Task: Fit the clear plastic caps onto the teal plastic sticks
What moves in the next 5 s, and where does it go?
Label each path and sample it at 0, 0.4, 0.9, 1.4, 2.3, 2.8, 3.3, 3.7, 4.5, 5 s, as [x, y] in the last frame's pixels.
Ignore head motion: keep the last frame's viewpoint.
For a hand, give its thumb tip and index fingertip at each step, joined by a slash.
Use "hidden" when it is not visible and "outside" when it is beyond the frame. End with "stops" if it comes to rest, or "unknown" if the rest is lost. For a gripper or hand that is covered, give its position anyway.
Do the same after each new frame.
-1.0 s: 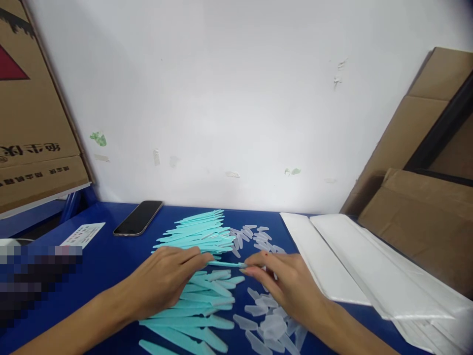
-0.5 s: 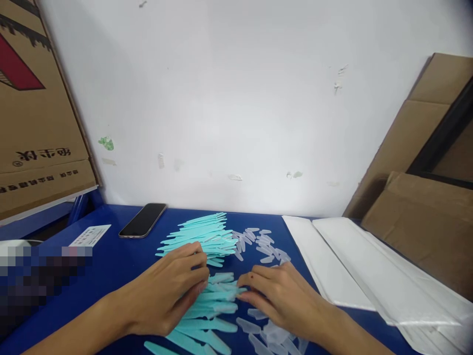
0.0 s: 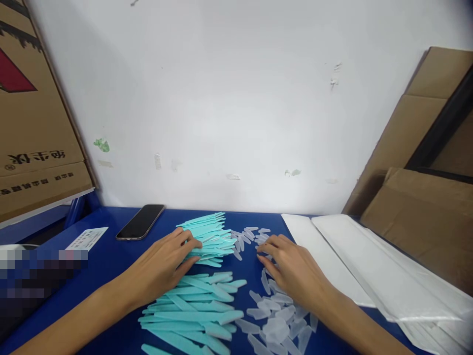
teal plastic stick: hidden hidden [205, 246] [209, 249] [208, 251] [211, 256] [200, 272] [196, 278] [211, 279] [211, 279]
clear plastic cap: hidden hidden [267, 262] [261, 263] [256, 254] [250, 259] [244, 271] [241, 278] [237, 292] [237, 292]
left hand: [198, 256]/[201, 252] [196, 250]/[195, 256] [197, 248]/[194, 253] [201, 253]/[208, 250] [195, 257]/[214, 248] [196, 262]/[216, 252] [202, 274]/[221, 266] [200, 282]/[225, 275] [205, 275]/[207, 282] [201, 257]/[204, 259]
right hand: [263, 255]/[258, 253] [262, 259]/[257, 259] [271, 260]/[269, 262] [263, 256]/[262, 263] [257, 260]/[252, 259] [255, 263]/[247, 259] [250, 276]/[241, 269] [250, 285]/[241, 278] [255, 268]/[247, 266] [265, 246]/[263, 246]

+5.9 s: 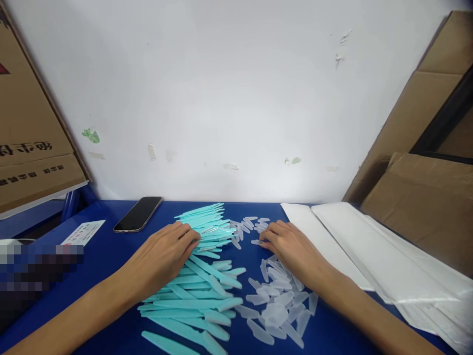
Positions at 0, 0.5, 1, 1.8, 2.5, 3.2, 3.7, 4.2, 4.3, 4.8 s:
teal plastic stick: hidden [203, 241] [205, 242] [208, 245] [206, 257] [208, 268] [208, 268] hidden hidden hidden
clear plastic cap: [257, 242] [255, 240] [251, 239] [247, 245] [244, 255] [238, 270] stops
left hand: [196, 242]/[198, 245] [198, 246]/[202, 244] [198, 248]/[203, 246] [200, 248]/[205, 247] [198, 259]/[210, 256] [202, 262]/[209, 266] [196, 248]/[198, 252] [195, 247]/[194, 253] [193, 247]/[192, 253] [184, 248]/[185, 257]
right hand: [262, 242]/[264, 245] [262, 243]/[264, 252] [260, 243]/[260, 247] [254, 248]/[249, 246] [253, 259]/[244, 255] [252, 253]/[242, 245] [255, 248]/[246, 244] [260, 241]/[252, 236] stops

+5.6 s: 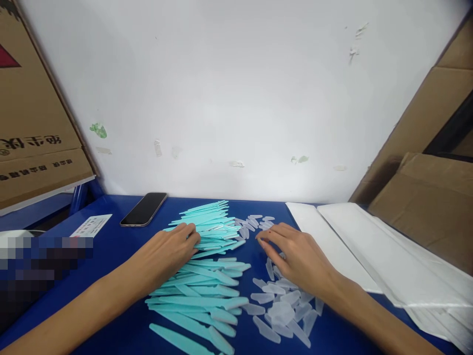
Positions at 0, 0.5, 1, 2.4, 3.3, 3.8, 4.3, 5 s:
teal plastic stick: hidden hidden hidden [207, 235] [209, 237] [215, 240] [214, 240] [218, 246]
left hand: [190, 245]/[192, 247] [193, 247]/[193, 248] [194, 245]/[194, 247] [199, 241]/[200, 246] [199, 239]/[201, 243] [194, 240]/[206, 244] [203, 242]/[211, 239] [203, 247]/[212, 247]
right hand: [264, 242]/[256, 240] [249, 277]/[234, 241] [260, 249]/[244, 237] [279, 238]/[270, 242] [264, 242]/[259, 246] [264, 243]/[258, 244] [267, 242]/[261, 242] [267, 248]/[259, 246]

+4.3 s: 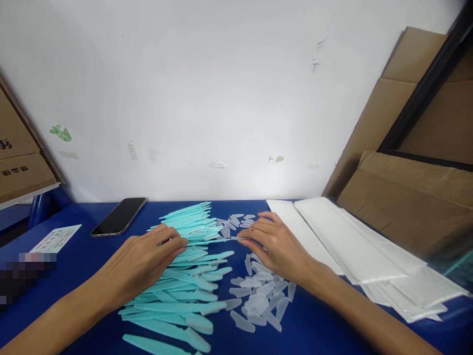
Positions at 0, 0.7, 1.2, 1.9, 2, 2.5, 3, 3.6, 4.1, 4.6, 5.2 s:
teal plastic stick: [192, 244] [195, 249] [191, 262] [192, 263] [193, 261] [193, 261] [193, 261] [193, 261] hidden hidden hidden
clear plastic cap: [235, 238] [237, 244] [226, 260] [223, 258] stops
teal plastic stick: hidden hidden hidden hidden hidden hidden [185, 242] [190, 246] [191, 251] [190, 246] [191, 253]
clear plastic cap: hidden hidden hidden hidden hidden hidden [255, 235] [238, 235] [232, 247] [231, 244] [237, 248]
left hand: [180, 246]/[189, 243] [179, 251]/[189, 250] [183, 261]/[192, 263] [179, 256]/[177, 257] [176, 258]/[172, 261] [176, 259]/[170, 264] [180, 247]/[180, 247] [184, 251]/[190, 250] [188, 257]/[194, 253] [184, 251]/[185, 261] [188, 258]/[197, 254]
right hand: [244, 240]/[238, 241] [242, 246]/[235, 245] [239, 258]/[227, 258] [226, 274]/[216, 273] [233, 259]/[224, 262] [258, 238]/[255, 239] [257, 233]/[259, 241] [245, 238]/[237, 238] [236, 254]/[228, 245] [238, 248]/[231, 247] [237, 242]/[230, 238]

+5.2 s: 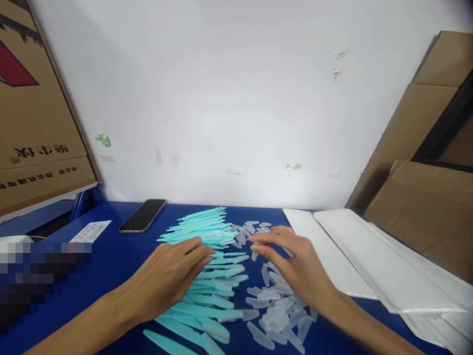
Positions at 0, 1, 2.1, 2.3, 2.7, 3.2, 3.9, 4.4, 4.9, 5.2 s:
clear plastic cap: [255, 252] [248, 249] [243, 259] [242, 254] stops
clear plastic cap: hidden hidden hidden hidden hidden hidden [261, 260] [261, 250] [257, 253] [253, 257]
left hand: [206, 258]/[214, 255] [206, 259]/[215, 253] [207, 261]/[215, 260] [201, 246]/[210, 241] [210, 273]/[216, 271] [193, 253]/[193, 258] [194, 253]/[192, 257] [199, 246]/[205, 243] [202, 250]/[209, 248] [205, 254]/[214, 248]
right hand: [255, 246]/[248, 242] [253, 249]/[255, 252] [247, 264]/[242, 258] [267, 239]/[259, 237] [267, 237]/[261, 241] [276, 256]/[272, 251] [270, 256]/[270, 263] [268, 251]/[269, 259] [263, 261]/[263, 264] [260, 262]/[260, 266]

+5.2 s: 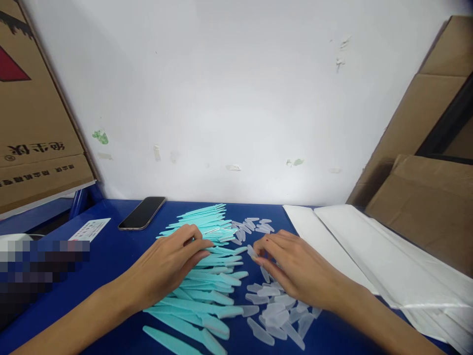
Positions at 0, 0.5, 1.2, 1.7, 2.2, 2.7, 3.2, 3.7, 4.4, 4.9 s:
teal plastic stick: [205, 246] [201, 252] [193, 264] [192, 270] [192, 271] [206, 275] stops
clear plastic cap: [253, 253] [250, 262] [249, 266] [242, 271] [240, 273] stops
clear plastic cap: hidden [291, 242] [291, 242] [291, 242] [291, 242] [290, 243] [290, 244] [290, 245] [270, 234] [255, 250]
left hand: [204, 251]/[213, 245] [189, 251]/[217, 246] [191, 258]/[225, 255] [207, 269]/[227, 261] [210, 270]/[228, 268] [208, 256]/[213, 259] [190, 241]/[199, 246] [193, 242]/[194, 250] [201, 241]/[206, 238] [207, 255]/[215, 253]
right hand: [259, 259]/[260, 262] [256, 266]/[251, 267] [253, 272]/[252, 272] [249, 279]/[241, 275] [248, 279]/[241, 277] [261, 248]/[254, 248] [275, 231]/[270, 232] [286, 242]/[289, 245] [276, 234]/[273, 239] [258, 254]/[248, 243]

